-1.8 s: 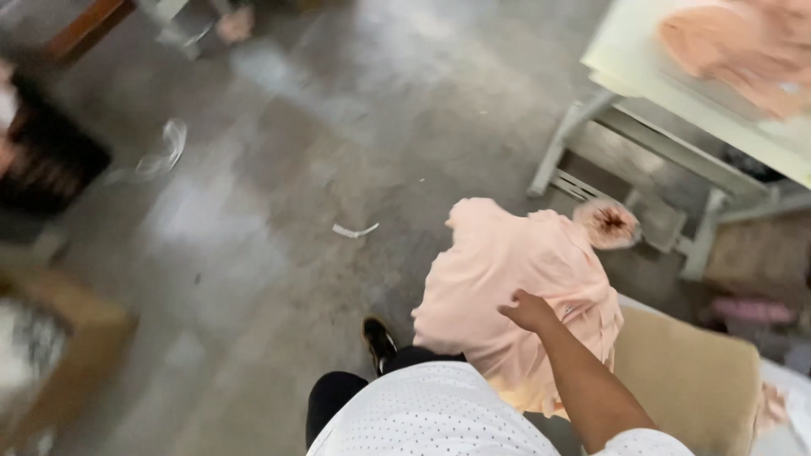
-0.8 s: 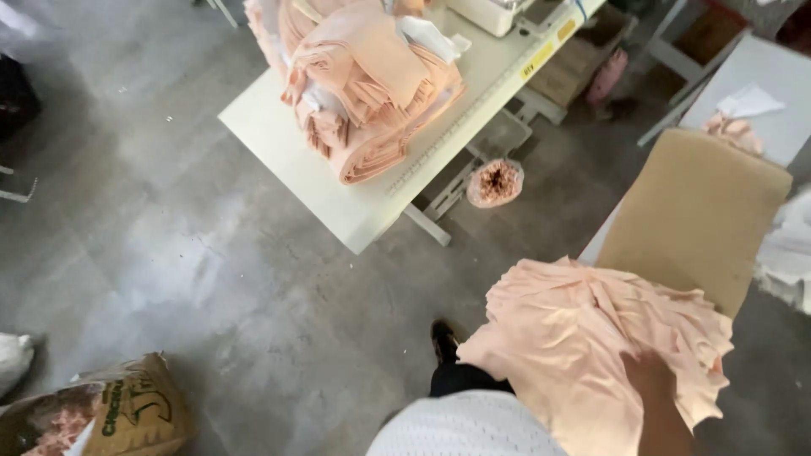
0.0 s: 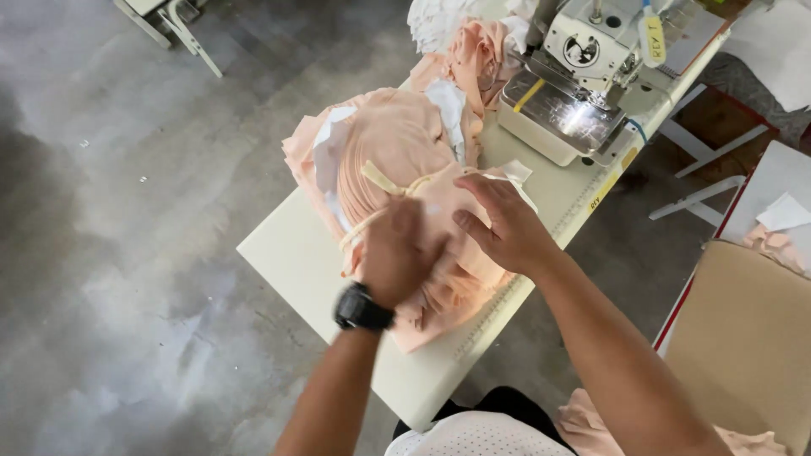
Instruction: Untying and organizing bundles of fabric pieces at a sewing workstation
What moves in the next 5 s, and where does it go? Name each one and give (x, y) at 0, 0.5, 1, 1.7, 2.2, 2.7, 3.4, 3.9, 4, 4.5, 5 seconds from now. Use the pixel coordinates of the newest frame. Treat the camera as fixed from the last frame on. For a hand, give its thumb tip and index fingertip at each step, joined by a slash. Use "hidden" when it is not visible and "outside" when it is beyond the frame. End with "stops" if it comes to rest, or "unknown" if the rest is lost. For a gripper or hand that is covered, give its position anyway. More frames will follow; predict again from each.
small stack of peach fabric pieces: (454, 225) (454, 225) (479, 242) (469, 178) (420, 196) (428, 199) (412, 178) (401, 169) stops
peach fabric tie strip: hidden (359, 249) (359, 249) (359, 249) (359, 249) (359, 249) (359, 249) (359, 249) (410, 226) (332, 249) (350, 238)
left hand: (447, 236)/(420, 201) (489, 271)/(457, 225) (492, 268)/(458, 229) (398, 201)/(408, 182) (402, 274)/(403, 279) (434, 241)/(409, 225) (376, 129)/(363, 96) (353, 250)/(346, 245) (361, 261)/(346, 245) (314, 245)/(326, 267) (337, 265)/(330, 259)
right hand: (458, 216)/(454, 183) (496, 240)/(498, 208) (552, 264)/(534, 248) (510, 113)/(492, 113) (495, 204)/(484, 197) (468, 198)/(494, 199) (450, 202)/(449, 152) (483, 196)/(482, 186) (456, 210)/(455, 199) (368, 245)/(359, 232) (366, 236)/(367, 233)

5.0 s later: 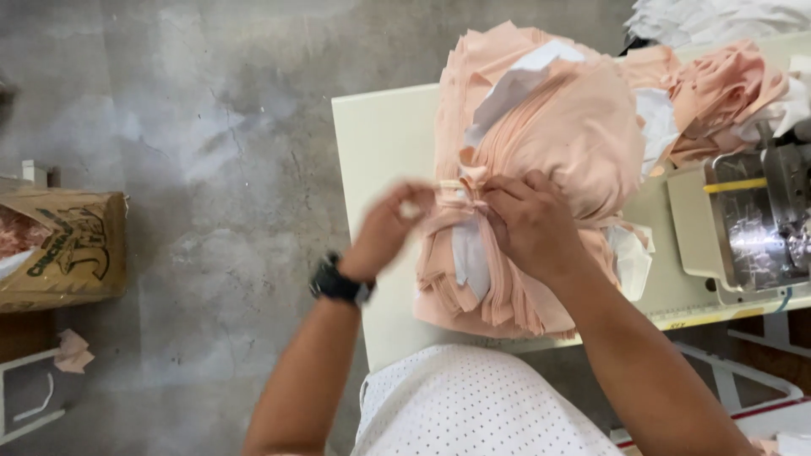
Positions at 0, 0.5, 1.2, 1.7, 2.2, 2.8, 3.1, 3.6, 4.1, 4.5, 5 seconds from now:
peach fabric tie strip: (469, 196) (468, 209) (484, 211) (502, 214) (543, 207) (565, 216) (564, 230) (598, 235) (592, 240) (586, 239) (573, 240)
left hand: (433, 210)/(428, 196) (455, 234)/(447, 223) (468, 172)/(478, 176) (459, 162)/(464, 173) (463, 167)/(460, 175) (515, 207)/(510, 212) (512, 218)/(507, 217) (510, 230)/(501, 230) (503, 238)/(499, 237) (498, 239)/(500, 235) (499, 228)/(493, 226)
right hand: (483, 206)/(485, 203) (484, 208)/(484, 199) (541, 165)/(545, 206) (534, 224)/(564, 255) (665, 197)/(689, 240) (653, 201)/(672, 255) (643, 231)/(642, 277) (722, 232)/(708, 270) (669, 251)/(654, 283) (614, 278)/(600, 309) (604, 284)/(597, 315)

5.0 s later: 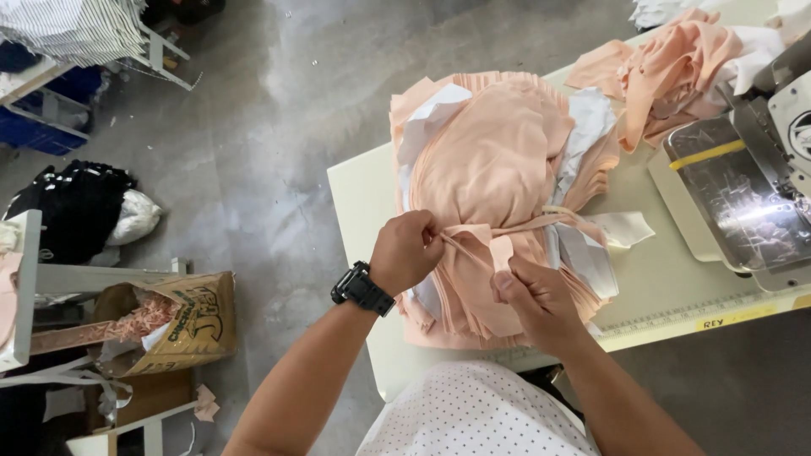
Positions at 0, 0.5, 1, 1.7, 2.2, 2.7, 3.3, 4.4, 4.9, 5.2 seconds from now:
peach fabric tie strip: (479, 238) (471, 236) (467, 238) (472, 242) (468, 244) (430, 232) (420, 233) (432, 234) (415, 231) (419, 231)
left hand: (438, 241)/(433, 240) (414, 240)/(407, 241) (424, 241)/(429, 232) (435, 243)/(432, 241) (419, 251)/(410, 249) (424, 234)/(419, 236) (416, 233)/(420, 247) (432, 247)/(434, 245) (431, 261)/(434, 245) (424, 264)/(429, 251)
right hand: (499, 272)/(505, 302) (481, 267)/(494, 255) (483, 260)/(494, 251) (484, 260)/(496, 253) (507, 240)/(537, 221) (424, 240)/(427, 235) (434, 256)/(438, 285) (451, 245)/(461, 244) (441, 254)/(451, 262) (457, 247)/(459, 243)

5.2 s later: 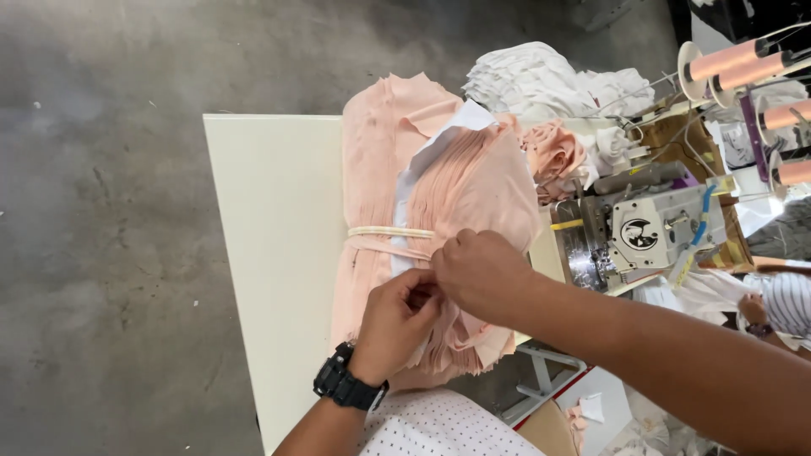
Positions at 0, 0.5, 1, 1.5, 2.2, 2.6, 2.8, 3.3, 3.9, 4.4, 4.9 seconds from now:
peach fabric tie strip: (412, 252) (461, 250) (478, 266) (445, 250) (366, 244) (356, 267) (519, 244) (577, 288) (559, 291) (552, 306) (552, 306)
left hand: (442, 298)/(445, 282) (456, 250)/(459, 242) (458, 269)/(454, 261) (422, 233)/(418, 239) (312, 253)/(304, 250) (213, 335)/(210, 314) (268, 328)/(240, 296) (500, 273)/(468, 222) (486, 258)/(435, 233) (284, 288)/(258, 261) (437, 314)/(429, 289)
right hand: (451, 276)/(457, 273) (473, 252)/(472, 252) (505, 242)/(511, 242) (565, 306)/(563, 309) (437, 282)/(439, 256) (447, 278)/(446, 277) (597, 254)/(589, 255) (661, 299)/(670, 297) (608, 320)/(602, 307) (606, 315)/(632, 292) (457, 354)/(494, 286)

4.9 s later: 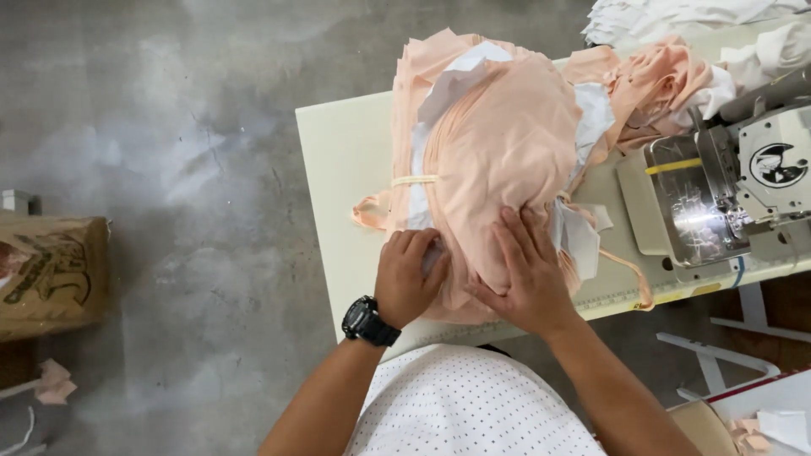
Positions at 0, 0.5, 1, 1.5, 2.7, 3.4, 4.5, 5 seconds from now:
small stack of peach fabric pieces: (504, 177) (504, 177) (508, 178) (494, 180) (552, 268) (523, 153) hidden (415, 403)
pale yellow fabric tie strip: (416, 180) (416, 180) (416, 180) (416, 180) (416, 180) (416, 180) (416, 180) (518, 179)
left hand: (447, 256)/(439, 233) (502, 171)/(455, 130) (508, 158)/(458, 123) (492, 157)/(448, 123) (592, 271)/(576, 261) (547, 138)/(550, 120) unknown
right hand: (460, 292)/(491, 225) (505, 217)/(527, 183) (579, 170)/(591, 151) (520, 114)/(535, 92) (578, 109)/(573, 103) (570, 83)/(571, 75) (565, 186)/(562, 167) (552, 186)/(557, 178)

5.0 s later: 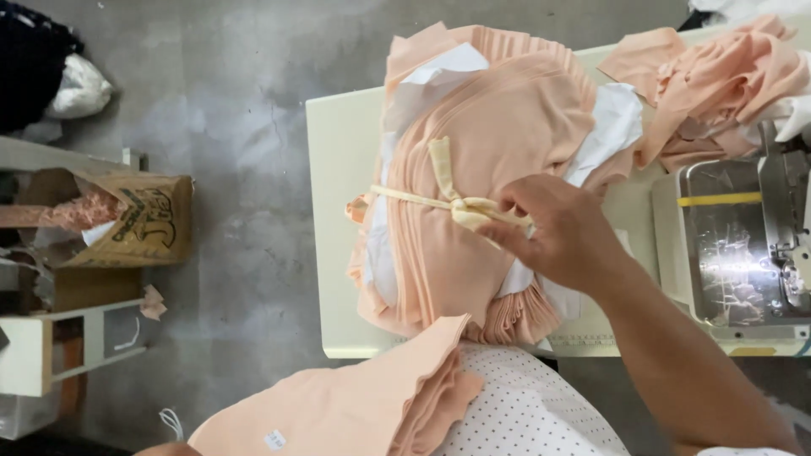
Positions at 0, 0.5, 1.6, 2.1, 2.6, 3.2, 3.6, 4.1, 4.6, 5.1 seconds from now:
small stack of peach fabric pieces: (342, 412) outside (431, 325) (394, 361) (365, 408) (511, 260) (481, 218) (482, 207) (477, 200) (472, 198)
pale yellow fabric tie strip: (466, 209) (486, 201) hidden (681, 230) (724, 264) stops
left hand: (418, 373)/(458, 360) outside (413, 322)/(429, 302) (395, 380)/(390, 362) (358, 451)/(366, 424) (423, 288)/(436, 273) (441, 243)/(422, 198) (438, 205)/(423, 173) (430, 233)/(420, 208) (426, 277)/(434, 264)
right hand: (483, 227)/(505, 215) (487, 230)/(490, 228) unknown

